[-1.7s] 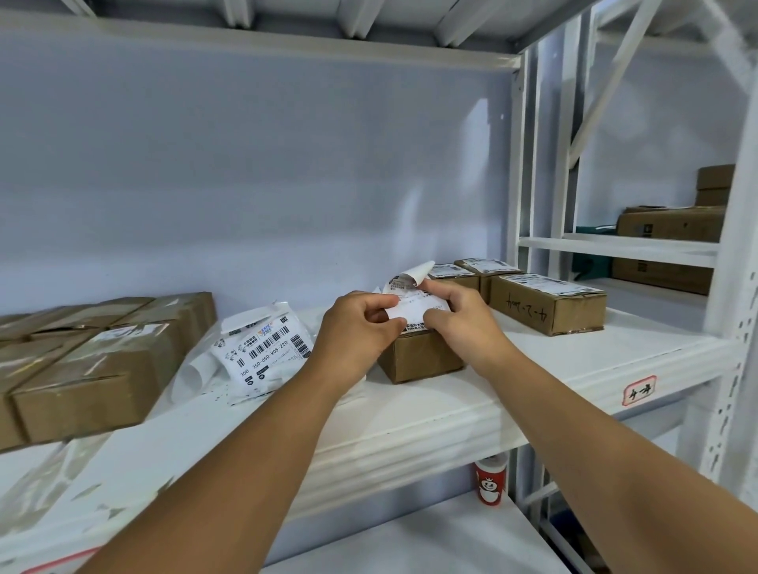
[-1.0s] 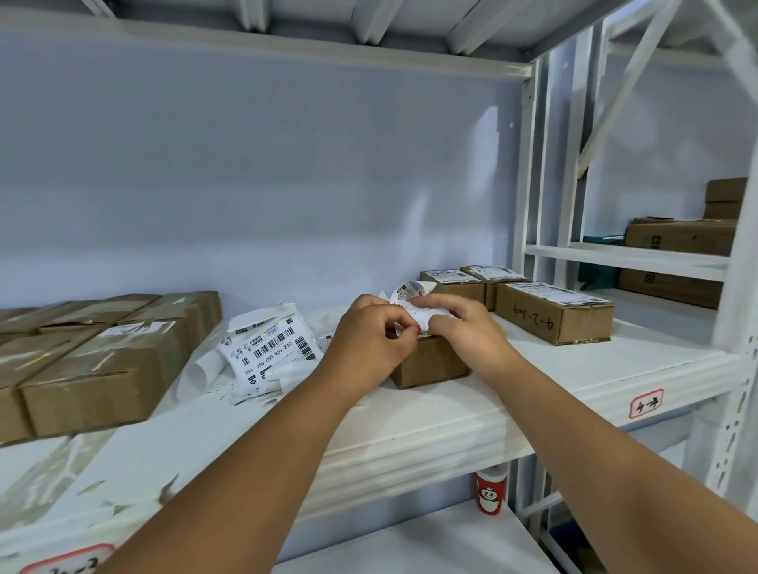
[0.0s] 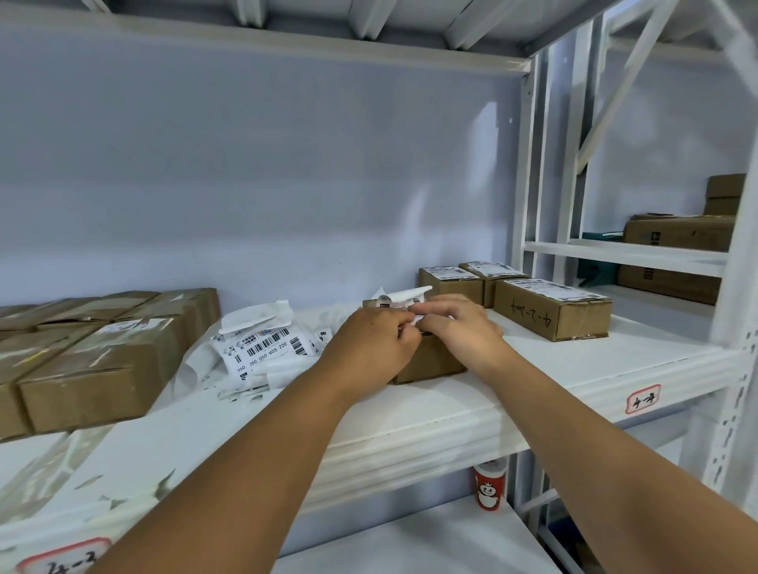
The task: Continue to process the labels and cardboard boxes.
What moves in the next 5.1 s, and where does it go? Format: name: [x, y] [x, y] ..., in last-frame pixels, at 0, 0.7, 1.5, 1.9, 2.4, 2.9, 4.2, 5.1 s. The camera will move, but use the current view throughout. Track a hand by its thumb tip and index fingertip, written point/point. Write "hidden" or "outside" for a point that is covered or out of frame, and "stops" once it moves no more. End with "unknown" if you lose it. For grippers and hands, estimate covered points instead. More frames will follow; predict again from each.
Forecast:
small cardboard box: [426, 354] [416, 349] [413, 350] [417, 348] [444, 325] [482, 317] [500, 311] [496, 311]
white shipping label: [409, 303] [419, 310] [420, 323] [410, 309] [436, 301] [476, 294] [496, 292] [491, 289]
left hand: [410, 319]/[419, 326] [413, 314]/[413, 328] [426, 304]/[418, 302] [416, 315]/[410, 309] [449, 324]/[426, 295] [491, 314]/[476, 296] [494, 338]/[515, 297] [480, 319]/[487, 308]
right hand: [410, 313]/[403, 301] [410, 311]/[412, 278] [441, 315]/[413, 288] [451, 318]/[421, 295] [473, 302]/[463, 287] [505, 303]/[509, 306] [556, 314]/[551, 287] [536, 306]/[521, 287]

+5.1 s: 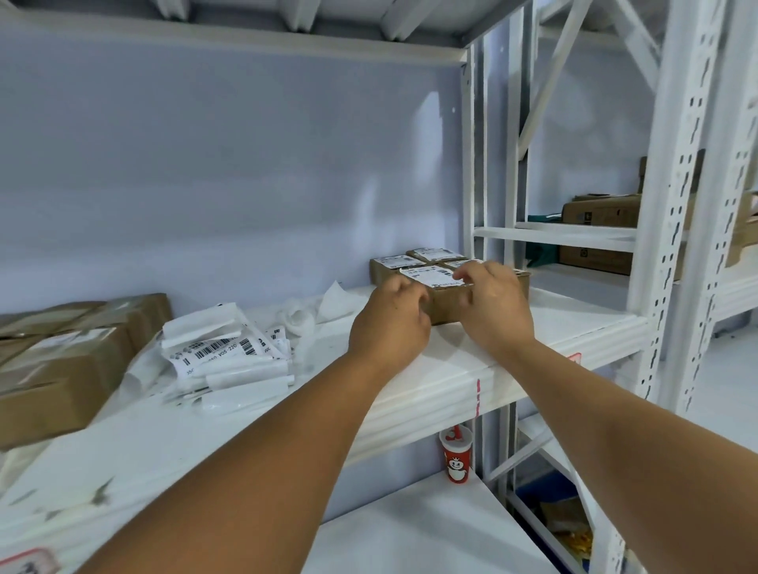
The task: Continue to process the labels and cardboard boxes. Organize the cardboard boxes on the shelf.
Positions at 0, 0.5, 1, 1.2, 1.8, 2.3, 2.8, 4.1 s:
strip of shipping labels: [225, 353] [225, 353] [169, 374] [166, 378] [163, 380] stops
left hand: [417, 305]/[425, 294] [196, 330]/[224, 315] [176, 381]/[196, 376] [194, 378]/[200, 388] [196, 386]/[201, 387] [177, 373]/[181, 381] [165, 365]/[170, 378] [190, 371]/[175, 383]
right hand: [471, 290]/[458, 272] [279, 329]/[257, 336] [236, 362]/[229, 373] [238, 363]/[221, 370] [233, 380]/[217, 361] [229, 380]/[226, 363] [230, 382]/[240, 342] [225, 358]/[232, 360]

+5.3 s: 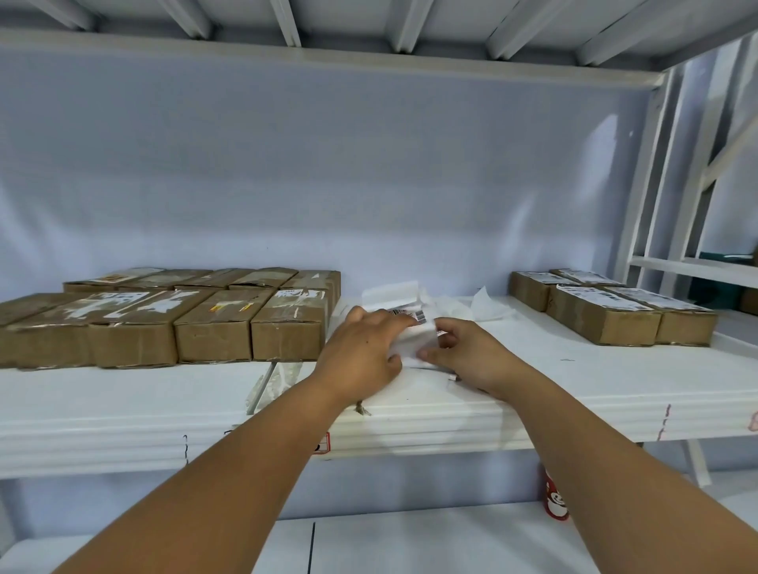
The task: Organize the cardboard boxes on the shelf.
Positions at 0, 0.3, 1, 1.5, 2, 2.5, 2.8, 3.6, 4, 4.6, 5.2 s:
strip of shipping labels: [411, 331] [418, 327] [423, 339] [415, 330] [404, 329] [400, 329] [388, 332] [382, 342] [390, 302] [382, 309] [382, 309]
white shipping label: hidden hidden hidden hidden hidden hidden hidden [369, 299] [356, 292] [375, 291] [390, 264]
left hand: [397, 348]/[414, 315] [420, 333]/[429, 341] [429, 341]/[438, 328] [412, 327]/[414, 326] [391, 307]/[391, 314] [375, 298]/[379, 308] [371, 292]/[377, 290] [353, 271]/[381, 276] [344, 262]/[366, 269] [357, 276]/[360, 270] [404, 298]/[411, 285]
right hand: [418, 352]/[424, 348] [421, 363]/[406, 345] [427, 361]/[431, 295] [421, 353]/[435, 332] [430, 352]/[411, 342] [429, 361]/[405, 363] [404, 344]/[408, 369] [380, 342]/[384, 356] [364, 336]/[379, 344] [412, 288]/[405, 296] [410, 285]/[397, 284]

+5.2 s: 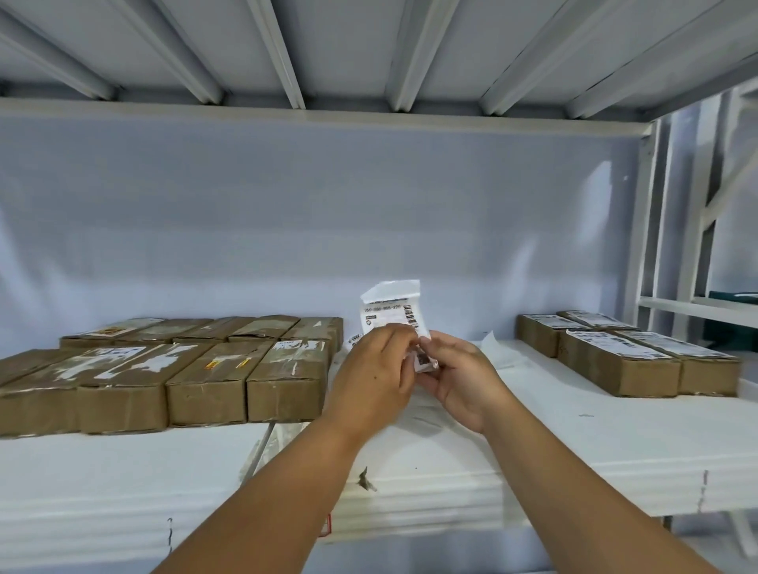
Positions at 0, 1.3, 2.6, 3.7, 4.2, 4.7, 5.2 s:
small taped cardboard box: [289, 379] [300, 336] [619, 428] [600, 428] stops
white shipping label: [394, 317] [435, 322] [648, 342] [545, 407] [604, 326] [534, 354] [562, 360]
white label backing sheet: hidden hidden hidden hidden [386, 377] [338, 411] [338, 411]
left hand: [409, 353]/[416, 338] [340, 379]/[313, 321] [650, 356]/[591, 336] [487, 347]/[501, 348] [336, 395]/[350, 362] [342, 373]/[358, 364] [514, 359]/[545, 345]
right hand: [415, 339]/[402, 338] [454, 348]/[439, 328] [671, 372]/[681, 346] [561, 341]/[552, 339] [617, 306]/[621, 308] [553, 344]/[546, 337] [576, 319]/[570, 340]

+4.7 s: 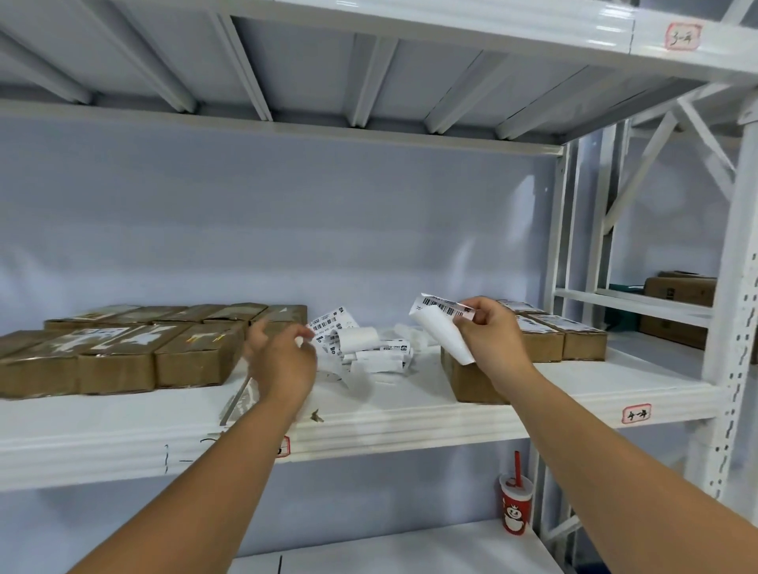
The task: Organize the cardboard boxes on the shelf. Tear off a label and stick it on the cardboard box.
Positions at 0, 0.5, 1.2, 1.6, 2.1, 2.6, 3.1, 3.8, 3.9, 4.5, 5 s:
white shipping label: [442, 324] [456, 327] [491, 322] [476, 330] [474, 332] [477, 333] [475, 339] [472, 341] stops
left hand: [300, 342]/[313, 335] [423, 326]/[442, 315] [464, 335]/[488, 325] [470, 315]/[478, 338] [468, 344]/[478, 344] [466, 352]/[479, 352] [483, 369]/[485, 362] [477, 364]/[465, 363] [476, 356]/[470, 365] [472, 351]/[465, 364] [472, 350]/[461, 365]
right hand: [455, 317]/[450, 312] [470, 299]/[464, 313] [512, 298]/[521, 296] [484, 323]/[478, 314] [477, 331]/[476, 316] [479, 330]/[475, 314] [483, 334]/[478, 321] [489, 334]/[474, 344] [489, 334]/[475, 335] [491, 334]/[487, 342] [483, 341]/[486, 345]

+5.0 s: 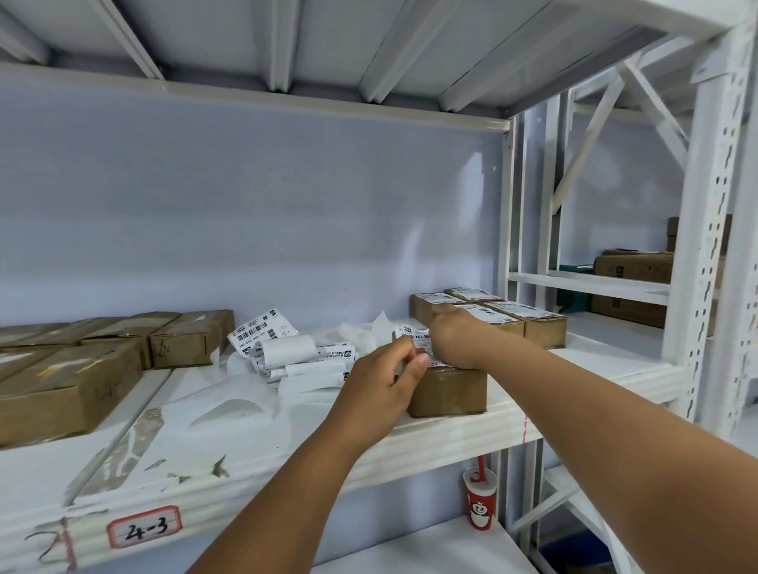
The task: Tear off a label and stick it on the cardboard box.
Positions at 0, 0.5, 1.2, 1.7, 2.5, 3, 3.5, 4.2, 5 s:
small taped cardboard box: [447, 383] [447, 383] [447, 383] [443, 380] [440, 370] [439, 352] [440, 345] [411, 335] [397, 310]
white shipping label: [422, 344] [427, 345] [437, 356] [434, 352] [428, 343] [431, 331] [430, 329] [406, 319] [397, 301]
left hand: [425, 354]/[412, 375] [417, 355]/[432, 343] [436, 347]/[429, 332] [442, 361]/[431, 340] [440, 355]/[417, 335] [386, 370]/[400, 372] [398, 357]/[400, 348] [370, 342]/[365, 335] [396, 337]/[408, 327]
right hand: [437, 338]/[441, 342] [440, 337]/[440, 333] [435, 339]/[429, 327] [435, 353]/[421, 338] [440, 336]/[436, 323] [442, 355]/[444, 327] [431, 369]/[439, 329] [416, 336]/[415, 317] [397, 324]/[405, 299]

